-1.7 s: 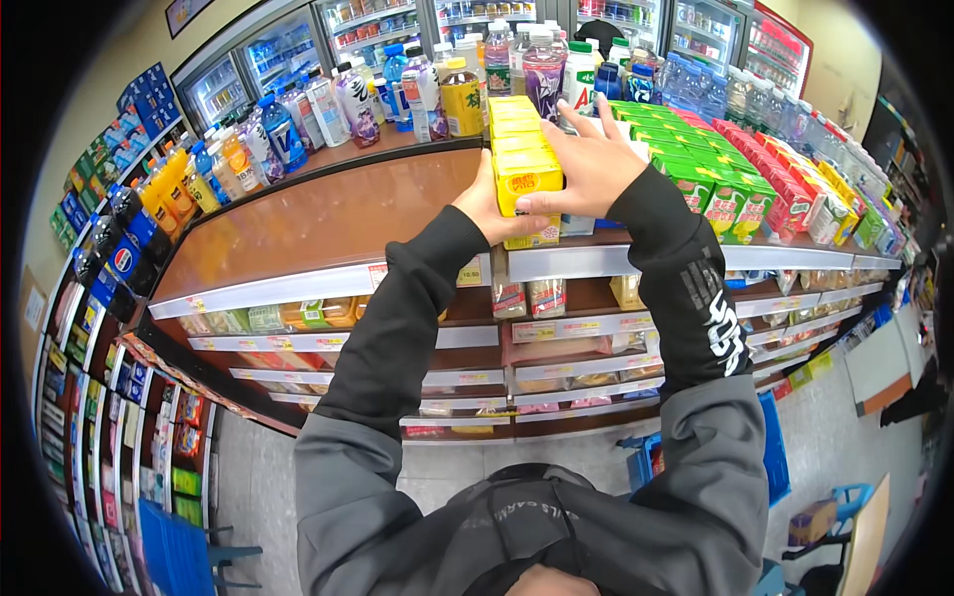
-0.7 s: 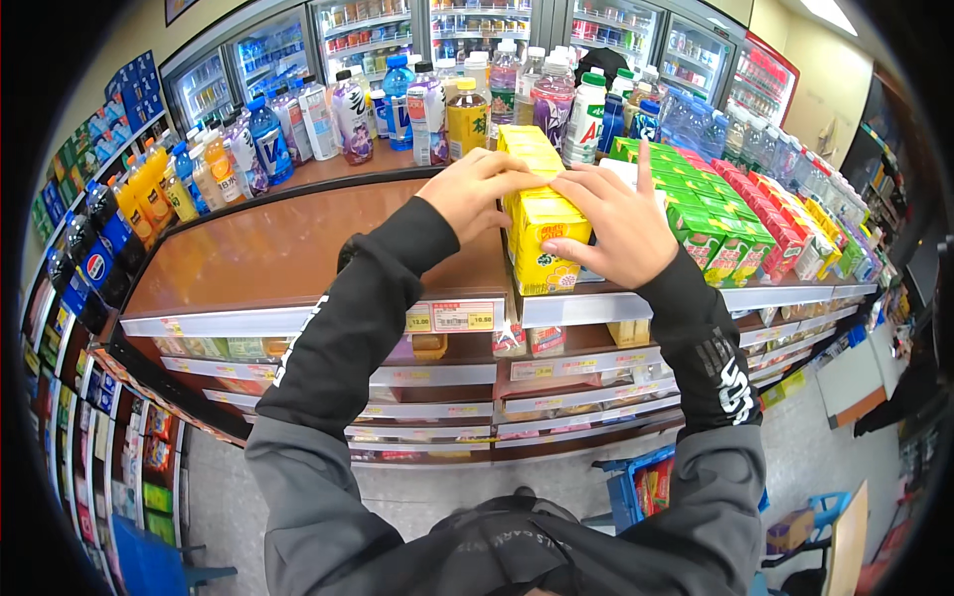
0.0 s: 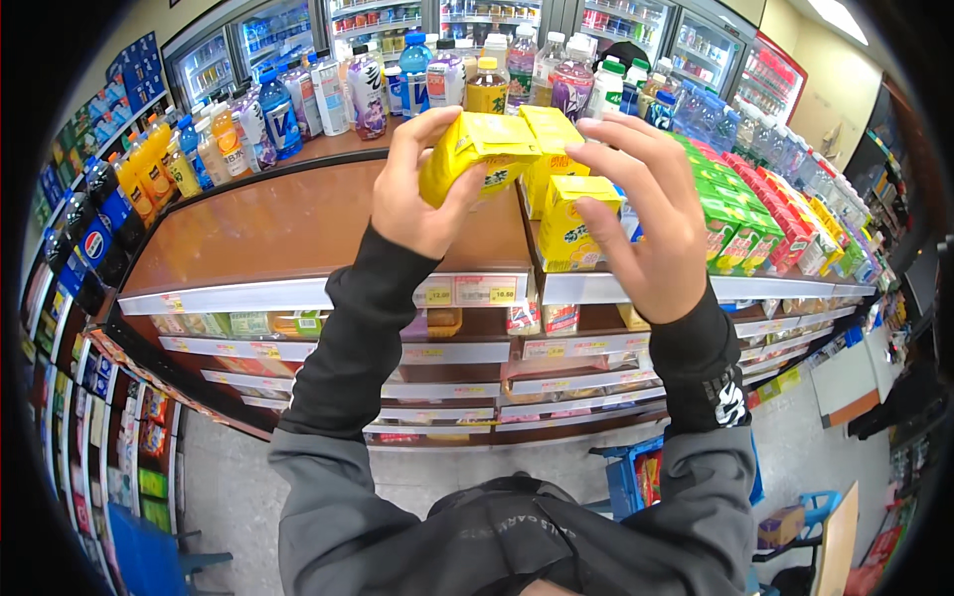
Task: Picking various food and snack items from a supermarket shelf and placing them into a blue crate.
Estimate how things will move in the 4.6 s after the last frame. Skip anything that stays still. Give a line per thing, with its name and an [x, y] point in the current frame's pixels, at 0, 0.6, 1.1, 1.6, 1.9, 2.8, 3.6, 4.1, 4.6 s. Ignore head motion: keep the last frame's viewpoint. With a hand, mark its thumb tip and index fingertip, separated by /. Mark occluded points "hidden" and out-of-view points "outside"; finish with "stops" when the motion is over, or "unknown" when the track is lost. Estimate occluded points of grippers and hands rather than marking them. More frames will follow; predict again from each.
yellow chrysanthemum tea carton: [477, 158] [489, 330] [534, 381] [540, 395] [533, 405] [539, 402] [472, 180] [513, 188] [526, 164]
yellow chrysanthemum tea carton: [575, 223] [575, 223] [575, 223] [575, 223] [575, 223] [575, 223] [575, 223] [573, 221] [546, 209]
left hand: [483, 174]/[459, 118] [489, 354]/[484, 320] [510, 388]/[509, 378] [527, 386]/[534, 381] [536, 387]/[538, 377] [534, 374]/[543, 346] [459, 172]/[429, 122] [507, 178]/[502, 140] [564, 228]/[495, 154]
right hand: [580, 204]/[588, 147] [506, 350]/[514, 326] [551, 382]/[564, 381] [570, 395]/[581, 380] [585, 383]/[582, 368] [611, 317]/[590, 306] [608, 281]/[622, 230] [594, 265]/[607, 218] [553, 246]/[573, 186]

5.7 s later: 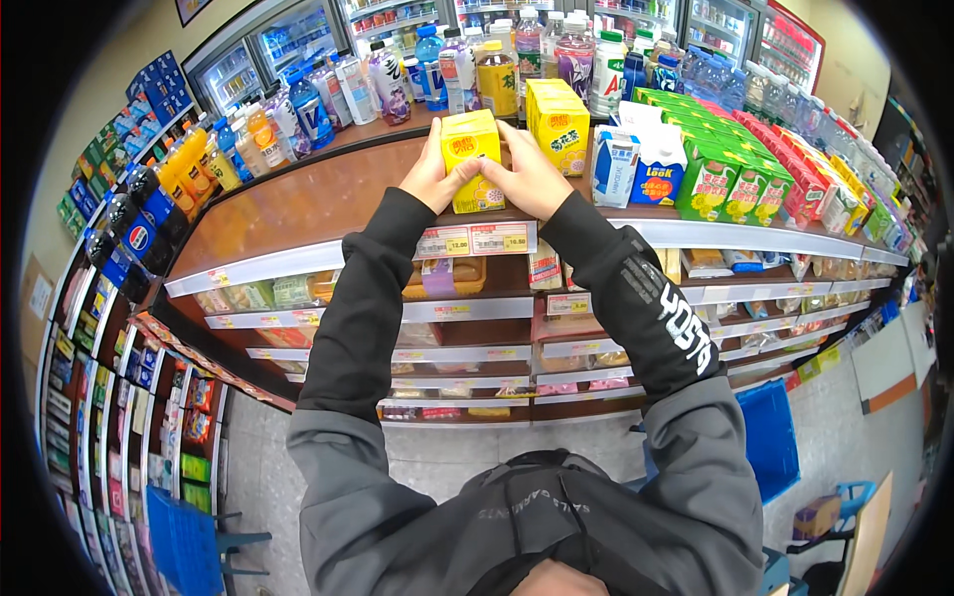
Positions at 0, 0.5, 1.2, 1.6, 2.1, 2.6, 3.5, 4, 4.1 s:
yellow chrysanthemum tea carton: [467, 121] [474, 111] [494, 437] [524, 482] [604, 562] [651, 582] [742, 508] [760, 470] [763, 470]
yellow chrysanthemum tea carton: [474, 167] [478, 154] [517, 463] [528, 521] outside outside [734, 537] [755, 491] [758, 490]
left hand: [474, 162]/[437, 119] [487, 176]/[443, 114] [521, 402]/[558, 430] [554, 454]/[568, 511] [656, 428]/[674, 470] [727, 480]/[734, 518] [766, 481]/[759, 517] [771, 470]/[760, 505] [771, 470]/[761, 504]
right hand: [483, 164]/[494, 124] [486, 186]/[514, 106] [553, 469]/[514, 363] [537, 539]/[534, 459] outside/[644, 570] outside [735, 545]/[791, 497] [761, 496]/[804, 456] [765, 495]/[806, 456]

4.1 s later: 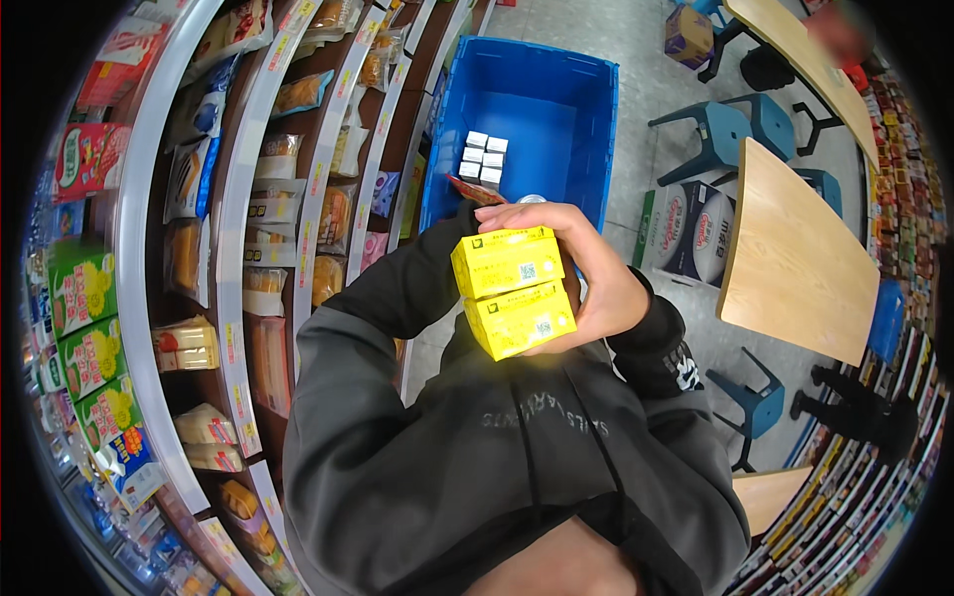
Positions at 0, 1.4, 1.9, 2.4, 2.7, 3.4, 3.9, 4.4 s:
yellow chrysanthemum tea carton: [507, 261] [537, 186] [522, 175] [556, 155] [546, 145] [542, 156] [532, 171] [529, 161]
yellow chrysanthemum tea carton: [522, 319] [554, 227] [547, 207] [552, 176] [538, 162] [541, 167] [532, 187] [529, 177]
left hand: [540, 192]/[588, 220] [561, 175]/[583, 201] [541, 171]/[563, 195] [555, 176]/[539, 148] [540, 162]/[535, 129] [537, 163]/[525, 151] [515, 155]/[518, 167] [516, 155]/[510, 162]
right hand: [524, 349]/[516, 223] [582, 195]/[567, 105] [575, 169]/[579, 119] [579, 155]/[556, 151] [554, 146]/[554, 144] [544, 162]/[550, 157] [540, 167]/[530, 173] [540, 163]/[535, 167]

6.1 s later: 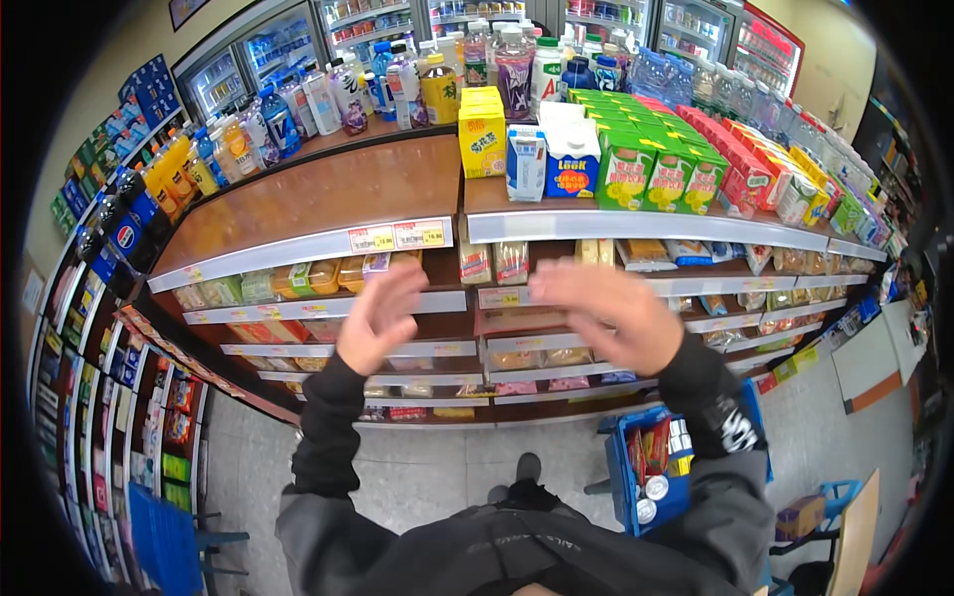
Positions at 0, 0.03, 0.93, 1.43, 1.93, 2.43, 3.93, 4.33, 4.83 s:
pair of yellow tea cartons: [483, 142] [483, 142] [491, 134] [459, 123] [410, 162] [381, 173] outside outside [701, 487]
left hand: [416, 324]/[411, 266] [416, 300]/[404, 238] [506, 157]/[491, 116] [483, 144]/[472, 99] [430, 182]/[423, 139] [415, 199]/[388, 132] [560, 556]/outside [607, 543]/[625, 585] [665, 439]/[692, 486]
right hand: [575, 314]/[546, 291] [585, 287]/[555, 261] [499, 141]/[500, 97] [469, 120]/[477, 90] [419, 164]/[431, 110] [378, 216]/[420, 121] [577, 582]/[665, 595] [616, 582]/outside [689, 480]/[743, 502]

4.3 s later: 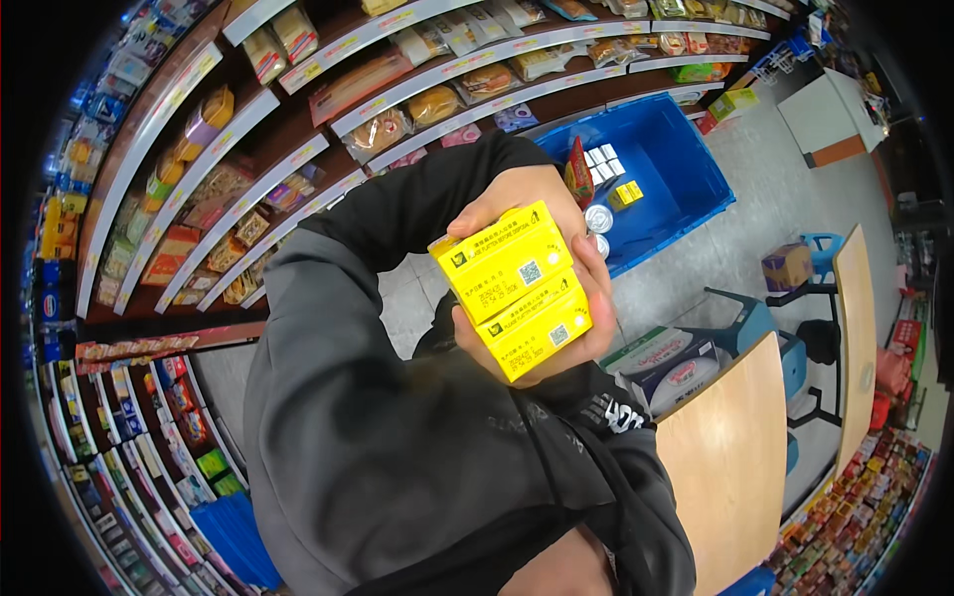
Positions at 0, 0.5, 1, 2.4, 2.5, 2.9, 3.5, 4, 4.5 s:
pair of yellow tea cartons: [511, 292] [559, 34] outside [631, 191] [624, 209] [667, 191] [626, 204] [610, 209] [606, 207]
left hand: [440, 229]/[500, 287] [507, 109]/[559, 141] [556, 69]/[595, 115] [601, 214]/[601, 218] [589, 233]/[587, 230] [622, 227]/[626, 200] [592, 225]/[607, 198] [590, 207]/[585, 208] [583, 194]/[580, 194]
right hand: [472, 280]/[598, 290] [529, 119]/[630, 125] [557, 84]/[647, 97] [628, 231]/[615, 222] [625, 231]/[608, 218] [654, 213]/[638, 202] [612, 214]/[608, 220] stops

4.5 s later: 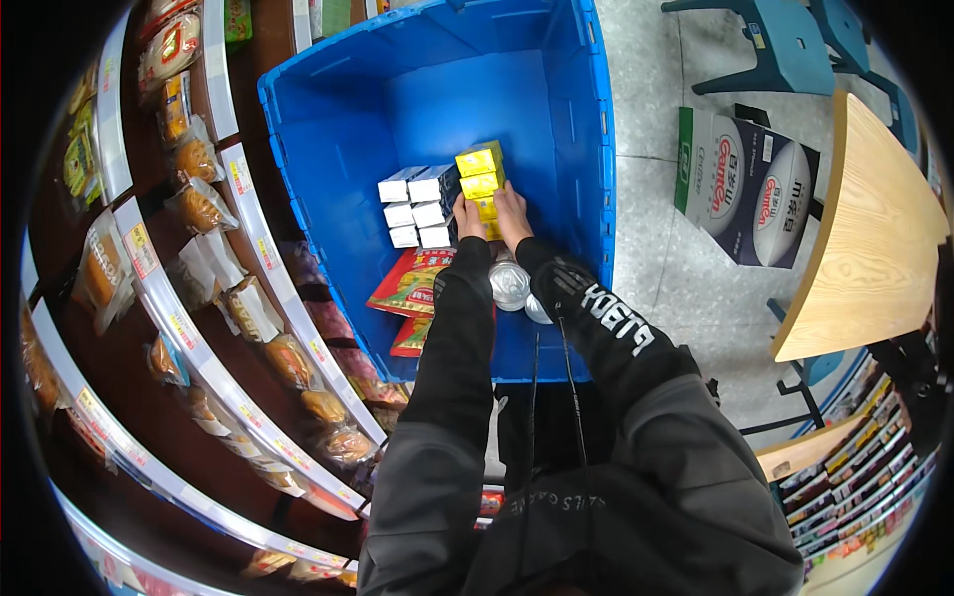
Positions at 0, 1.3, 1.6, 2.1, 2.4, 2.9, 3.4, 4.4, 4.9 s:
pair of yellow tea cartons: hidden hidden hidden [252, 578] [252, 578] [252, 578] [255, 578] outside outside
left hand: [455, 199]/[454, 189] [512, 216]/[488, 204] [543, 292]/[532, 274] [493, 404]/[490, 391] [436, 518]/[417, 508] outside [251, 562]/[235, 558] outside outside
right hand: [496, 188]/[505, 178] [523, 184]/[520, 175] [547, 231]/[541, 211] [499, 394]/[493, 389] [449, 462]/[444, 456] outside outside outside outside

